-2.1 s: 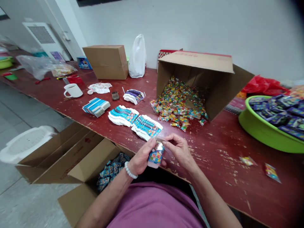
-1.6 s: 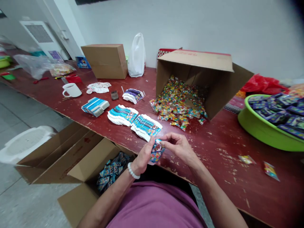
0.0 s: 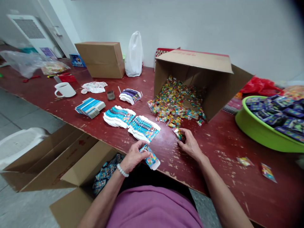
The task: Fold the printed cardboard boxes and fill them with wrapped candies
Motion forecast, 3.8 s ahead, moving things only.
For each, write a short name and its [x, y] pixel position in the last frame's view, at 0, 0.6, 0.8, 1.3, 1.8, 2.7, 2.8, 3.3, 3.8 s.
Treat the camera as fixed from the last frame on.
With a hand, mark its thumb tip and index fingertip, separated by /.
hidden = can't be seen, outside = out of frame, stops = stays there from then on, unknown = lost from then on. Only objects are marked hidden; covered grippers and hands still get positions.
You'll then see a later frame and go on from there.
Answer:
small blue printed carton: [150, 157] [154, 157] [153, 154] [151, 153] [151, 153] [147, 152] [147, 152] [157, 144] [156, 146]
green and yellow candy packet: [178, 134] [175, 138] [175, 140] [171, 139] [177, 141] [232, 166] stops
orange and yellow candy packet: hidden hidden hidden hidden hidden [174, 130] [175, 129] [169, 140] [169, 144]
left hand: [152, 153]/[150, 146] [155, 165]/[155, 160] [158, 161]/[158, 150] [156, 157]/[156, 147] [157, 157]/[155, 148] [154, 153]/[151, 147] [154, 153]/[152, 148] [167, 144]/[160, 139] [167, 146]/[161, 140]
right hand: [180, 140]/[179, 130] [173, 139]/[176, 136] [176, 137]/[178, 137] [176, 138]/[177, 138] [181, 139]/[181, 139] [172, 131]/[173, 129] [175, 130]/[174, 129] [173, 136]/[173, 138] [174, 141]/[173, 142]

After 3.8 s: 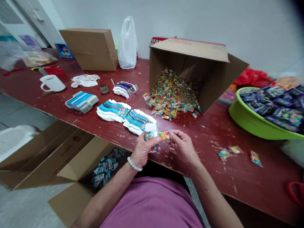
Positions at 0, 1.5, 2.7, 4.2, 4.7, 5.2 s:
small blue printed carton: [151, 138] [153, 143] [140, 138] [151, 137] [152, 138] [158, 147]
orange and yellow candy packet: [164, 136] [168, 140] [213, 154] stops
yellow candy packet: hidden hidden [165, 114] [162, 137] [167, 132] hidden
left hand: [162, 138]/[156, 132] [165, 145]/[158, 138] [146, 136]/[144, 134] [162, 137]/[155, 133] [162, 139]/[158, 134] [163, 141]/[166, 139]
right hand: [169, 133]/[168, 134] [174, 139]/[174, 138] [165, 117]/[164, 114] [162, 137]/[164, 131] [171, 130]/[172, 132] [166, 141]/[162, 140]

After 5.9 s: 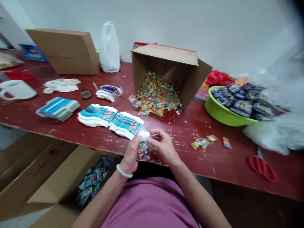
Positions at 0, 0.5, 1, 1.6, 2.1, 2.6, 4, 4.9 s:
small blue printed carton: [143, 148] [143, 149] [143, 153] [137, 149] [121, 157] hidden hidden hidden
small blue printed carton: hidden hidden hidden hidden hidden [137, 128] [134, 149] [136, 139]
left hand: [143, 136]/[147, 138] [144, 135]/[149, 137] [142, 136]/[151, 136] [138, 136]/[143, 137] [117, 142]/[124, 142] [70, 149]/[77, 146] [138, 149]/[145, 150] [144, 146]/[142, 140]
right hand: [147, 140]/[149, 135] [148, 139]/[149, 133] [145, 144]/[147, 143] [134, 158]/[137, 144] [120, 166]/[118, 143] [136, 129]/[142, 121] [139, 131]/[137, 129] [140, 132]/[138, 134]

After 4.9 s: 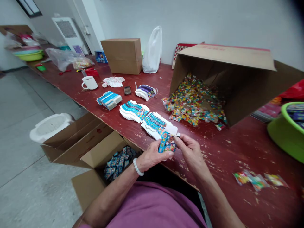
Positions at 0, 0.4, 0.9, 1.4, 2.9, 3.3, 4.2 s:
small blue printed carton: [168, 143] [167, 147] [168, 152] [166, 154] [165, 150] [160, 148] [163, 143]
colorful candy packet: hidden hidden hidden hidden hidden [196, 122] [180, 143]
left hand: [174, 153]/[172, 146] [171, 147]/[166, 131] [169, 145]/[168, 140] [170, 145]/[168, 139] [170, 142]/[170, 137] [167, 147]/[164, 142] [163, 140]/[154, 136]
right hand: [174, 138]/[170, 138] [175, 140]/[175, 136] [175, 140]/[174, 134] [172, 142]/[172, 137] [176, 135]/[175, 136] [194, 123]/[193, 121] [182, 142]/[181, 139]

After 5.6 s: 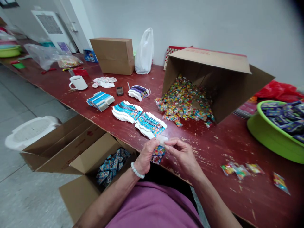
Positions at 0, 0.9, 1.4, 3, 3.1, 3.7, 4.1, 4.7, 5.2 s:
small blue printed carton: hidden hidden hidden [158, 131] [159, 131] [151, 148] [155, 153] [159, 141] [160, 142]
left hand: [160, 140]/[164, 141] [161, 142]/[166, 143] [159, 141]/[166, 140] [112, 143]/[111, 137] [124, 141]/[125, 136] [149, 142]/[160, 146] [158, 151]/[168, 153] [166, 149]/[166, 145] [167, 149]/[163, 143]
right hand: [166, 147]/[166, 144] [162, 146]/[163, 146] [163, 146]/[164, 148] [159, 132]/[165, 124] [157, 133]/[164, 127] [162, 136]/[163, 136] unknown

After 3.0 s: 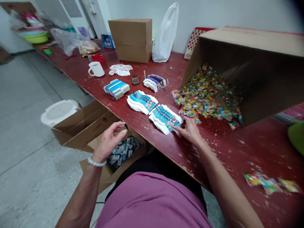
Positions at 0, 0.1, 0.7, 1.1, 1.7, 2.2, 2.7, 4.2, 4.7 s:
small blue printed carton: [173, 125] [174, 125] [168, 143] [174, 149] [178, 136] [178, 138] [180, 144] [178, 152] [175, 155]
left hand: [127, 131]/[126, 125] [139, 131]/[139, 125] [168, 136]/[178, 141] [179, 147]/[187, 151] [185, 146]/[184, 142] [186, 146]/[181, 138] [181, 141]/[177, 127] [178, 133]/[187, 145] [181, 136]/[187, 138]
right hand: [174, 126]/[180, 119] [172, 127]/[179, 121] [182, 131]/[182, 131] unknown

